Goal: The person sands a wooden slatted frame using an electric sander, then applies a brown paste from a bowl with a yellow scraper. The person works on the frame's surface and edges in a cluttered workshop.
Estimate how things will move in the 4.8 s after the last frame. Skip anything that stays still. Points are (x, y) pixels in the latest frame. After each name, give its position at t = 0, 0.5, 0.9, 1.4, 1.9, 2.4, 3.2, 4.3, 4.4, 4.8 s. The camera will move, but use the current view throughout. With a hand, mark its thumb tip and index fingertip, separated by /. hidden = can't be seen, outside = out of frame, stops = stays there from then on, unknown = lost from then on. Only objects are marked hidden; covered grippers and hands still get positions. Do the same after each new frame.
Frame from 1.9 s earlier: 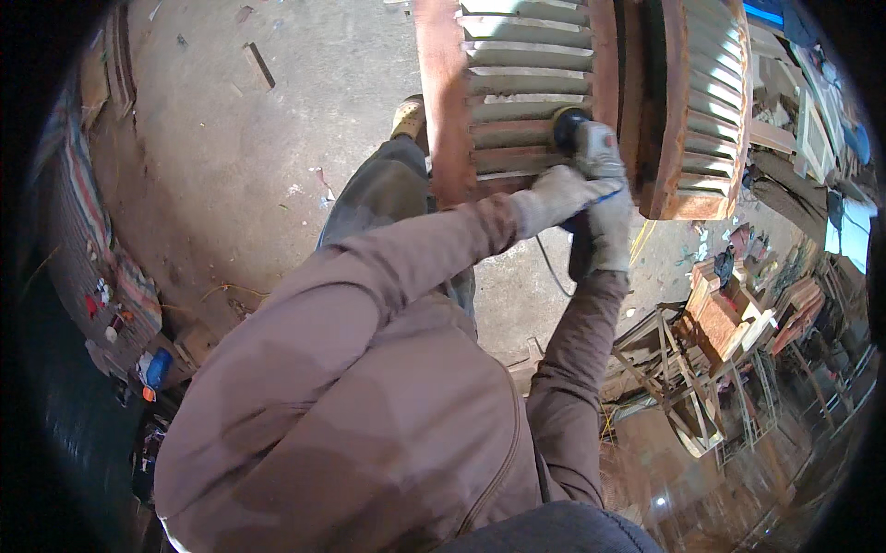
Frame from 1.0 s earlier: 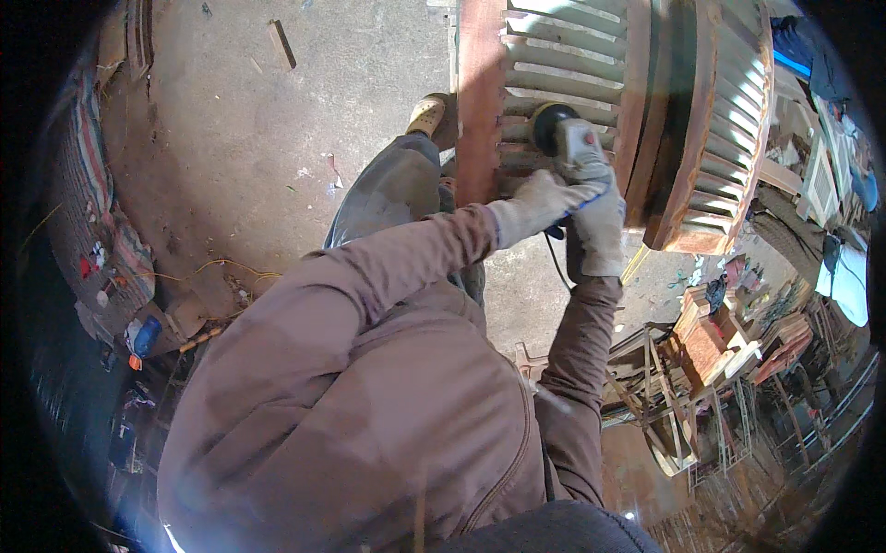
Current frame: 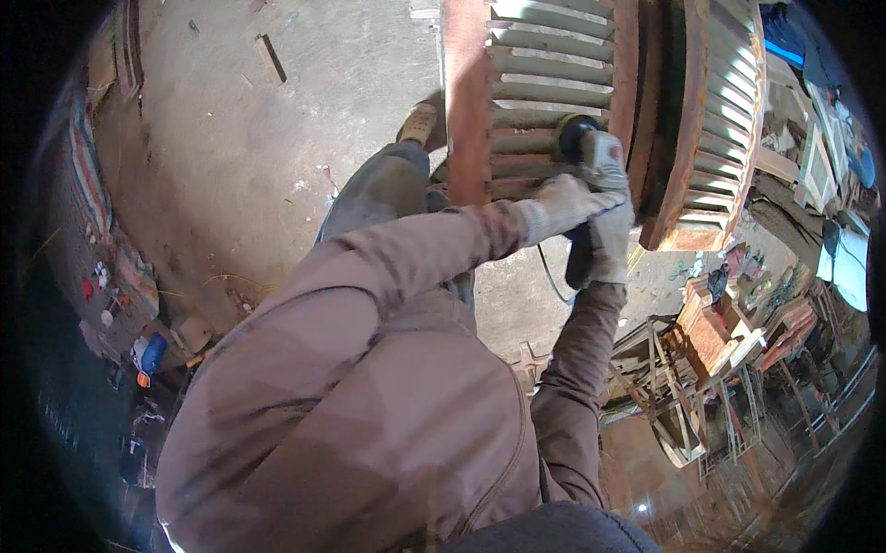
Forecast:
electric disc sander: (599, 177) (588, 154) (568, 154) (608, 160) (577, 129) (536, 127) (524, 105) (642, 135) (618, 121) (550, 79)
left hand: (607, 202)/(593, 198) (606, 181)/(596, 177) (585, 181)/(572, 178) (621, 185)/(602, 183) (601, 160)/(588, 158) (561, 157)/(554, 149) (542, 129)/(540, 124) (651, 162)/(628, 153) (627, 160)/(609, 150) (575, 98)/(571, 96)
right hand: (579, 183)/(597, 170) (574, 162)/(596, 150) (555, 173)/(579, 161) (590, 170)/(609, 158) (566, 146)/(589, 133) (531, 151)/(559, 136) (513, 128)/(549, 108) (617, 133)/(629, 125) (601, 130)/(616, 122) (538, 99)/(571, 84)

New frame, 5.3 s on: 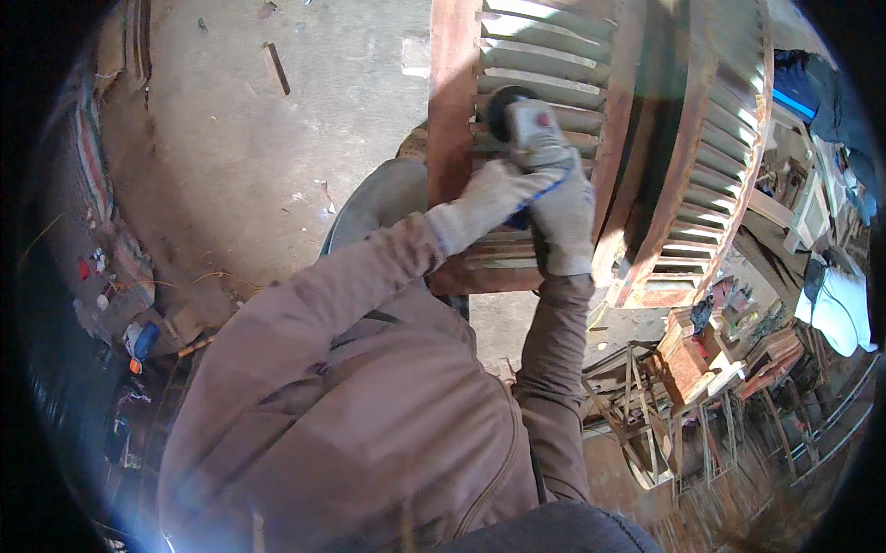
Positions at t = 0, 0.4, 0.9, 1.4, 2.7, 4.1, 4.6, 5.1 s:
electric disc sander: (537, 147) (609, 162) (515, 126) (556, 123) (568, 113) (627, 113) (534, 59) (543, 56)
left hand: (552, 181)/(551, 173) (622, 188)/(602, 192) (535, 151)/(539, 153) (576, 150)/(562, 160) (578, 148)/(560, 150) (626, 131)/(613, 137) (560, 85)/(555, 93) (564, 91)/(558, 92)
right hand: (530, 168)/(558, 151) (589, 168)/(602, 156) (507, 148)/(545, 132) (541, 140)/(574, 126) (550, 131)/(577, 121) (601, 117)/(607, 109) (527, 78)/(560, 67) (534, 81)/(566, 72)

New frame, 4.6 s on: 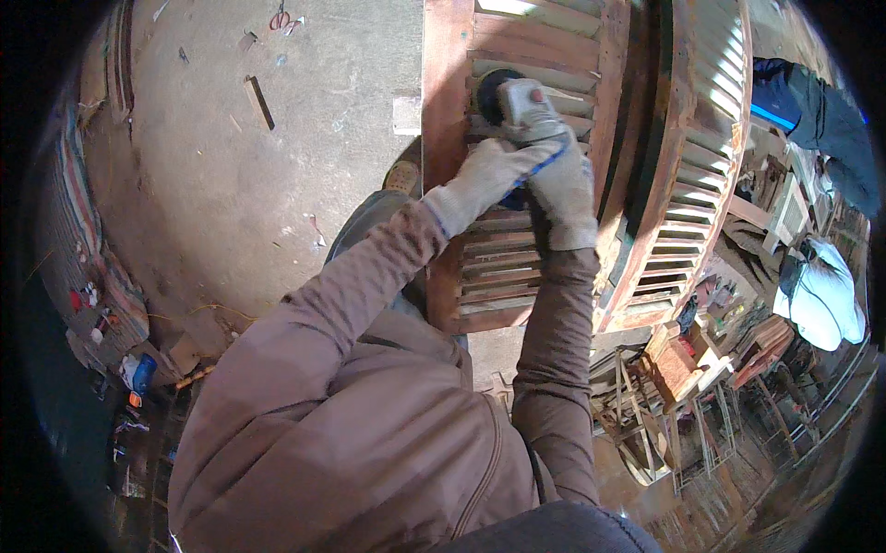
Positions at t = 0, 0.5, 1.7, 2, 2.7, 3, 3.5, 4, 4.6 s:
electric disc sander: (526, 122) (535, 117) (546, 109) (555, 95) (629, 114) (590, 78) (581, 73) (581, 244) (467, 393)
left hand: (550, 153)/(544, 153) (553, 156)/(546, 152) (568, 145)/(547, 156) (569, 119)/(556, 137) (634, 136)/(626, 136) (609, 100)/(593, 115) (607, 94)/(592, 114) (599, 264)/(573, 260) (388, 414)/(388, 392)
right hand: (520, 143)/(550, 126) (526, 144)/(554, 130) (537, 134)/(561, 124) (541, 111)/(563, 106) (613, 120)/(620, 120) (579, 91)/(591, 91) (581, 86)/(594, 93) (591, 235)/(598, 221) (485, 392)/(494, 372)

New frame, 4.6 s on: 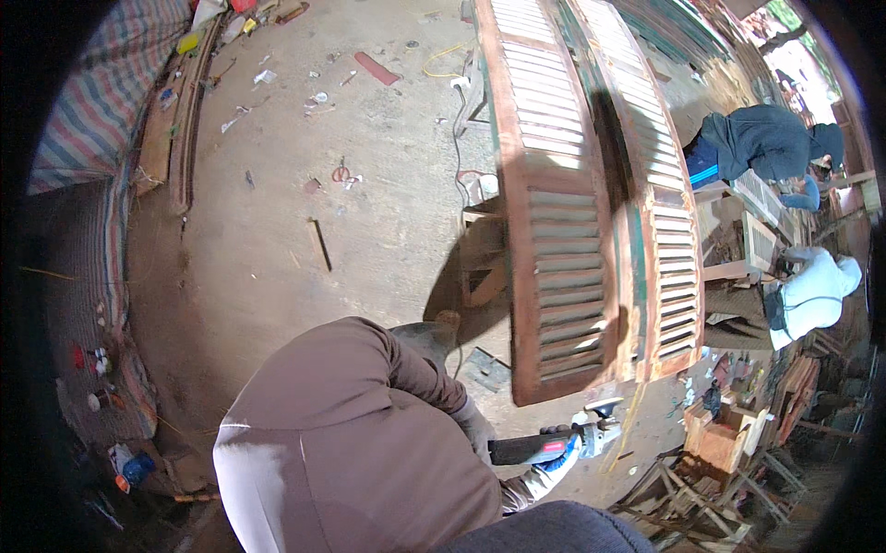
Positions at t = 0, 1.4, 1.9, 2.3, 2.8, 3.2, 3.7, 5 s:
electric disc sander: (556, 444) (358, 169) (412, 98) (402, 92) (399, 96) (394, 109) (424, 120) (566, 84)
left hand: (489, 473)/(479, 464) (335, 229)/(353, 223) (397, 131)/(405, 133) (392, 101)/(398, 115) (353, 78)/(355, 90) (356, 82)/(358, 97) (359, 105)/(370, 117) (571, 76)/(563, 90)
right hand: (571, 441)/(572, 429) (360, 147)/(371, 153) (400, 92)/(413, 101) (405, 84)/(399, 92) (415, 103)/(405, 107) (398, 119)/(397, 124) (448, 123)/(454, 151) (566, 84)/(581, 98)

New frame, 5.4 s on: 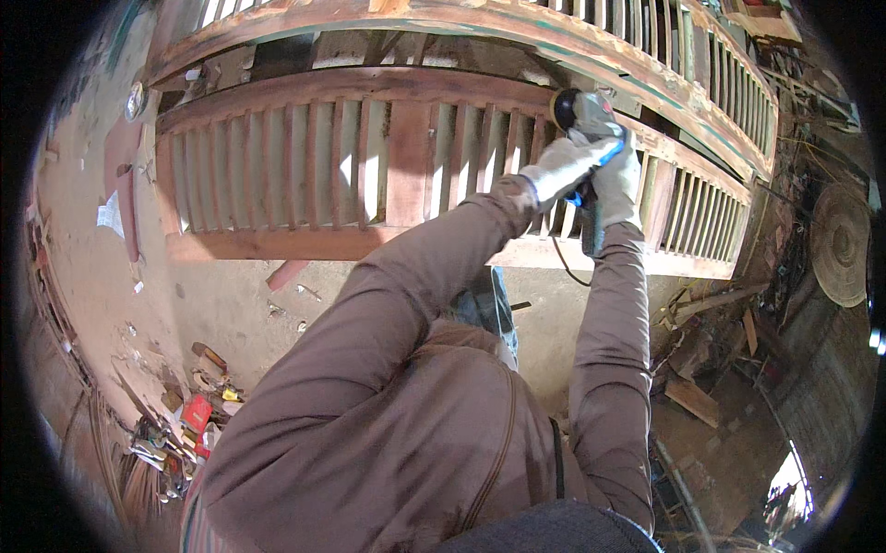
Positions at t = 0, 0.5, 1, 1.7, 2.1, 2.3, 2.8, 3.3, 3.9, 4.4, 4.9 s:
electric disc sander: (592, 135) (514, 115) (657, 168) (532, 117) (479, 104) (562, 129) (495, 98) (439, 158) (447, 148) (311, 115) (452, 133)
reddish wooden slatted shutter frame: (509, 163) (509, 163) (509, 163) (509, 163) (509, 163) (509, 163) (509, 163) (509, 163) (509, 163) (509, 163) (450, 158)
left hand: (620, 143)/(619, 150) (519, 118)/(534, 124) (683, 177)/(672, 180) (545, 126)/(553, 130) (495, 110)/(509, 116) (581, 137)/(581, 142) (512, 101)/(521, 107) (449, 159)/(466, 158) (452, 229)/(455, 224) (173, 225)/(166, 231) (176, 211)/(190, 214)
right hand: (587, 138)/(613, 128) (528, 118)/(543, 98) (648, 168)/(674, 161) (540, 123)/(563, 97) (495, 109)/(514, 78) (568, 137)/(594, 112) (505, 99)/(525, 73) (433, 161)/(449, 116) (418, 131)/(463, 98) (271, 118)/(319, 67) (414, 106)/(464, 88)

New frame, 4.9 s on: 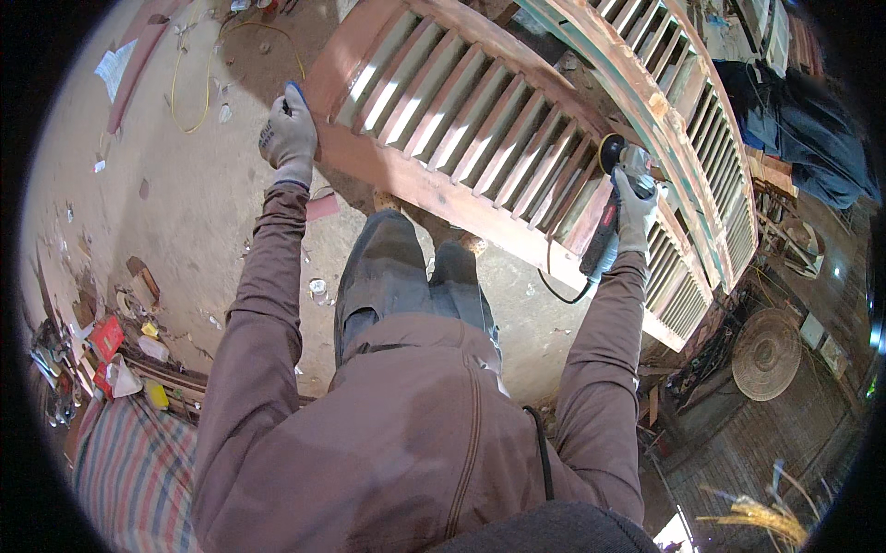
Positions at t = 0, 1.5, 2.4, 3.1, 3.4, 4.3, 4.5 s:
electric disc sander: (619, 200) (478, 43) (615, 192) (622, 223) (579, 284) (339, 156) (404, 192)
reddish wooden slatted shutter frame: (568, 200) (556, 183) stops
left hand: (293, 86)/(290, 101) (490, 27)/(500, 59) (639, 192)/(617, 197) (648, 223)/(633, 222) (601, 294)/(582, 279) (347, 158)/(367, 151) (418, 198)/(430, 201)
right hand: (614, 171)/(633, 174) (495, 35)/(515, 20) (617, 176)/(624, 178) (632, 208)/(632, 200) (582, 276)/(593, 270) (357, 158)/(374, 127) (416, 199)/(436, 165)

